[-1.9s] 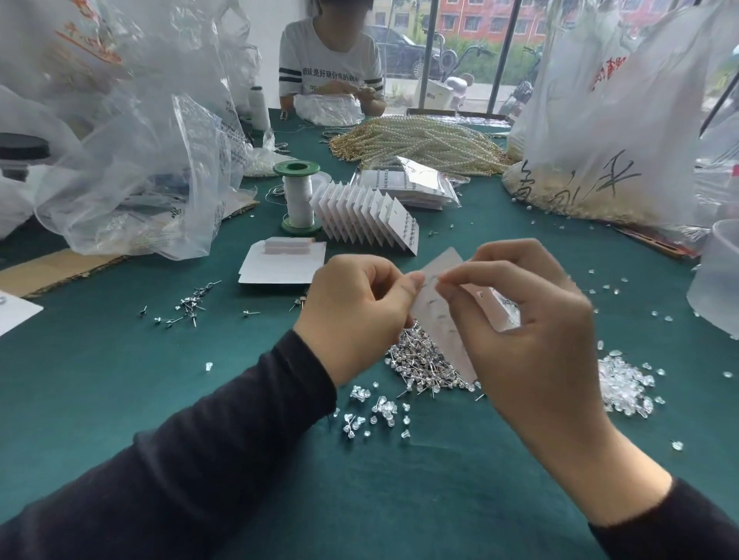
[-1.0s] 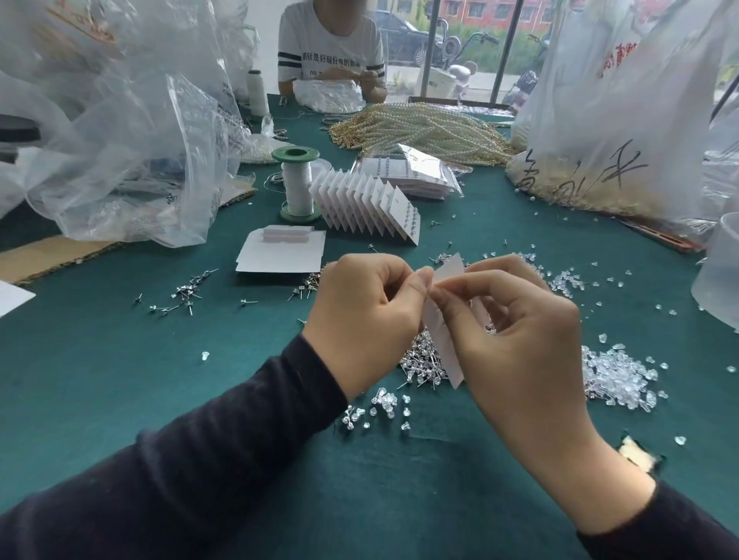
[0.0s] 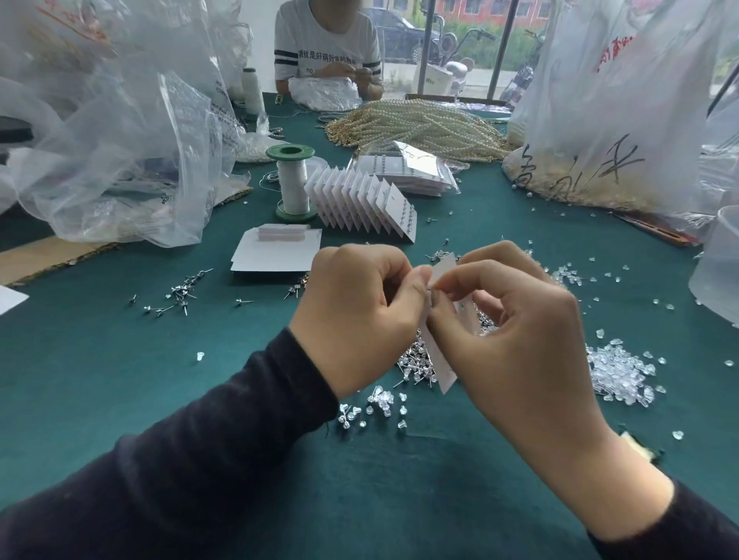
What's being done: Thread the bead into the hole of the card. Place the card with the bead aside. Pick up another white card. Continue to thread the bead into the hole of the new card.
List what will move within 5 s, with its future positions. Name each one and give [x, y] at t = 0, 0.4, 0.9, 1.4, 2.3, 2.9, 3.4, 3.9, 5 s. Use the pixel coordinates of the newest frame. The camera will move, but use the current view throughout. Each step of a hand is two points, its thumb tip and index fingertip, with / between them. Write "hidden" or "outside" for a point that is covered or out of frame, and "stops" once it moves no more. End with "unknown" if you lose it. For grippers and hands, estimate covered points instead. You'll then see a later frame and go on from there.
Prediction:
white earring card: [443, 321] [451, 302] [480, 329] [486, 341] [528, 297] [415, 209] stops
white earring card: [277, 249] [277, 249] [277, 249] [277, 249] [277, 249] [277, 249] [295, 235] [331, 177] [658, 266]
left hand: [432, 266]/[407, 310] [403, 250]/[394, 280] [379, 378]/[376, 371] [357, 311]/[357, 292] [488, 292]/[490, 293] [398, 189]/[390, 188] [302, 269]/[307, 237] [303, 208]/[310, 196] [463, 357]/[475, 302]
right hand: [425, 290]/[427, 298] [461, 265]/[459, 267] [458, 287]/[447, 292] [479, 262]/[439, 286] [551, 245]/[539, 242] [563, 257]/[551, 241] [552, 258]/[537, 241] [566, 244]/[549, 233] [645, 267]/[649, 253]

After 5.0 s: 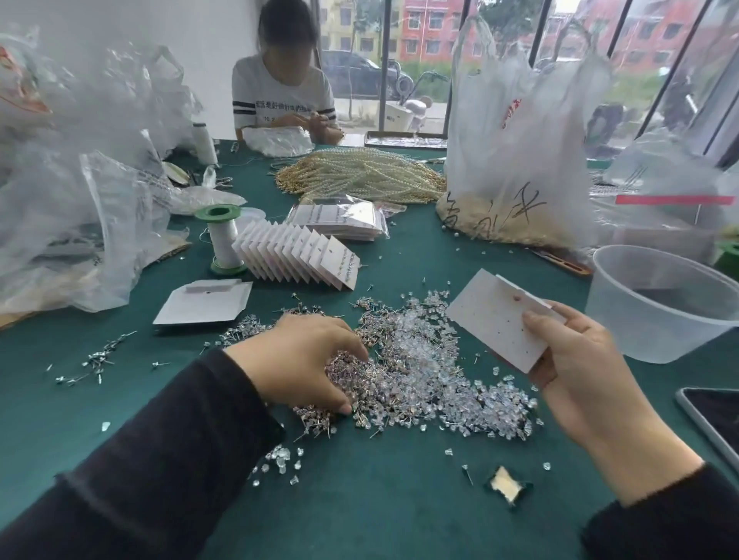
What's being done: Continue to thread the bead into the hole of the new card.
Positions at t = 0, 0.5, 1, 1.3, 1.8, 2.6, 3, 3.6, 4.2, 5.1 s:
white earring card: [503, 319] [477, 340] [448, 363] [450, 360] [472, 346] [487, 338] [492, 334] [501, 330] [500, 330] [475, 349]
left hand: [364, 405]/[381, 350] [375, 349]/[382, 347] [390, 335]/[386, 329] [377, 322]/[355, 328] [350, 410]/[358, 335] [368, 314]/[384, 280] [403, 368]/[404, 317] [391, 375]/[415, 366] [387, 360]/[412, 356] [391, 337]/[388, 341]
right hand: [518, 311]/[516, 300] [489, 325]/[484, 314] [459, 348]/[454, 333] [465, 348]/[455, 333] [487, 335]/[477, 321] [499, 327]/[497, 316] [505, 323]/[503, 311] [516, 318]/[516, 307] [515, 319]/[515, 306] [489, 333]/[488, 322]

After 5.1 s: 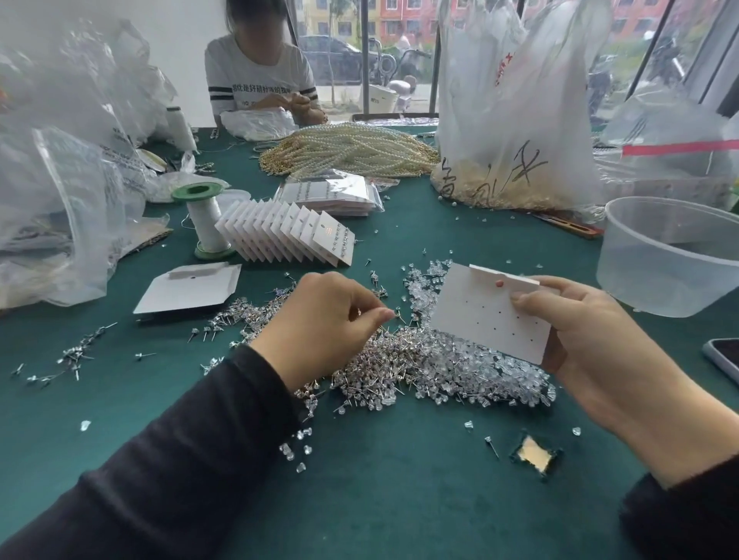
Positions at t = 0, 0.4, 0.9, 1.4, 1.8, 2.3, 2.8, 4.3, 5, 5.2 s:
white earring card: [490, 313] [467, 327] [469, 329] [468, 327] [428, 234] [406, 265] [429, 272] [402, 262] [411, 282] [408, 285]
small silver bead stud: [397, 314] [421, 288] hidden hidden hidden hidden hidden hidden hidden hidden
left hand: [396, 307]/[392, 312] [422, 294]/[425, 273] [415, 306]/[426, 290] [408, 306]/[411, 311] [400, 264]/[402, 290] [415, 299]/[426, 310] [441, 305]/[458, 328] [403, 296]/[410, 321] [416, 313]/[421, 327] [414, 314]/[419, 330]
right hand: [503, 294]/[502, 281] [476, 311]/[461, 299] [476, 308]/[459, 296] [479, 310]/[463, 302] [532, 247]/[479, 281] [475, 282]/[479, 268] [452, 308]/[456, 311] [464, 344]/[469, 354] [487, 314]/[489, 323] [476, 308]/[477, 314]

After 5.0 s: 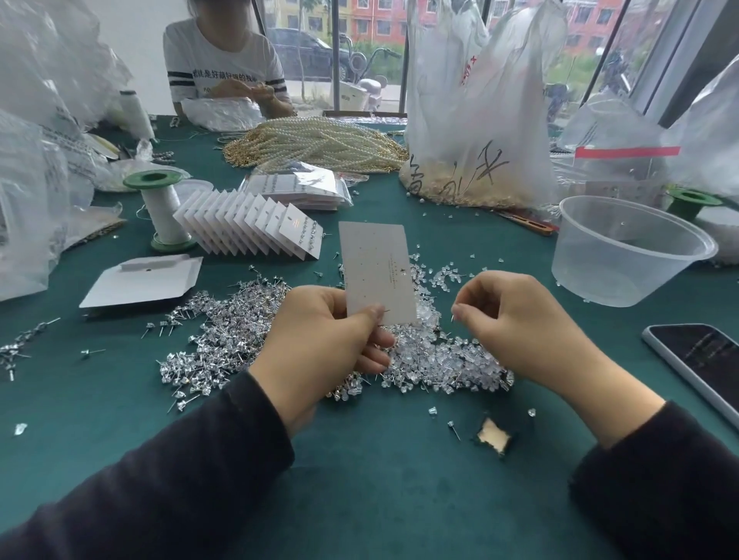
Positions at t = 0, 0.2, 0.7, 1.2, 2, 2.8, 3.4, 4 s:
white earring card: [378, 272] [375, 275] [381, 278] [387, 271] [395, 264] [442, 257] [411, 267] [438, 261]
small silver bead stud: hidden hidden hidden hidden hidden hidden [428, 291] [453, 276]
clear earring back: [455, 314] [448, 306] [393, 311] hidden hidden hidden hidden hidden
left hand: [382, 303]/[387, 316] [380, 304]/[385, 320] [389, 307]/[398, 328] [401, 300]/[413, 324] [406, 280]/[410, 319] [383, 287]/[360, 320] [386, 262]/[380, 269] [396, 356]/[384, 306]
right hand: [451, 305]/[453, 313] [440, 298]/[441, 304] [395, 309]/[392, 315] [402, 309]/[412, 319] [409, 309]/[408, 312] [448, 279]/[454, 279] [436, 294]/[398, 271] [460, 282]/[445, 268]

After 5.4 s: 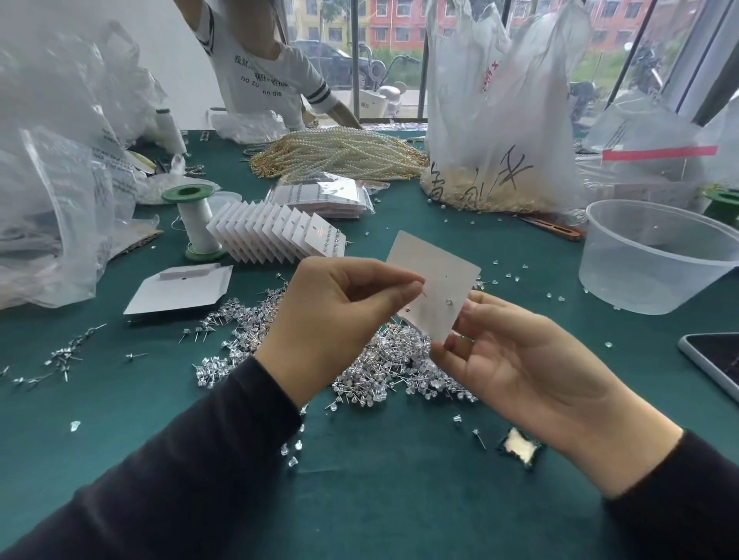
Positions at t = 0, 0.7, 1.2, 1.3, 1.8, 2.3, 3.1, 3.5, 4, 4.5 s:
white earring card: [434, 285] [441, 274] [415, 272] [416, 271] [428, 285] [397, 286] [400, 292] [416, 307] stops
clear earring back: hidden hidden hidden hidden hidden hidden [502, 317] [455, 305] [424, 321] hidden
left hand: [419, 291]/[427, 278] [458, 290]/[461, 303] [414, 304]/[422, 308] [417, 301]/[424, 292] [425, 304]/[439, 324] [399, 300]/[397, 314] [399, 307]/[400, 323] [414, 315]/[420, 333] [421, 317]/[429, 335] [420, 318]/[427, 337]
right hand: [463, 314]/[426, 286] [441, 307]/[429, 308] [425, 321]/[423, 307] [428, 317]/[424, 303] [437, 309]/[434, 316] [472, 327]/[467, 333] [503, 320]/[497, 322] [458, 310]/[452, 309] [427, 325]/[423, 329] [419, 323]/[426, 323]

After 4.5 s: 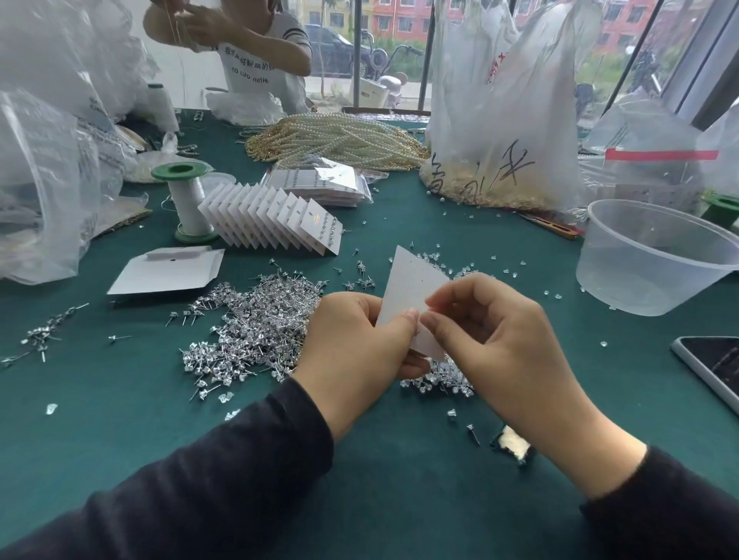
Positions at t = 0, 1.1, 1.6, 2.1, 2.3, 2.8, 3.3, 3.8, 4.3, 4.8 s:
white earring card: [412, 297] [504, 256] [491, 266] [485, 271] [478, 271] [483, 273] [480, 271] [474, 278] stops
left hand: [418, 310]/[424, 329] [406, 347]/[392, 289] [438, 353]/[433, 321] [422, 320]/[414, 325] [413, 289]/[380, 324] [427, 335]/[426, 337] [421, 369]/[419, 371] [400, 358]/[407, 342] [407, 359]/[410, 348] [416, 367]/[423, 349]
right hand: [417, 315]/[424, 314] [498, 257]/[507, 259] [487, 264]/[492, 268] [483, 267]/[488, 274] [481, 273]/[486, 274] [495, 272]/[488, 271] [493, 273]/[490, 271] [488, 277]/[486, 279] [489, 280]/[485, 279] [485, 283]/[474, 277]

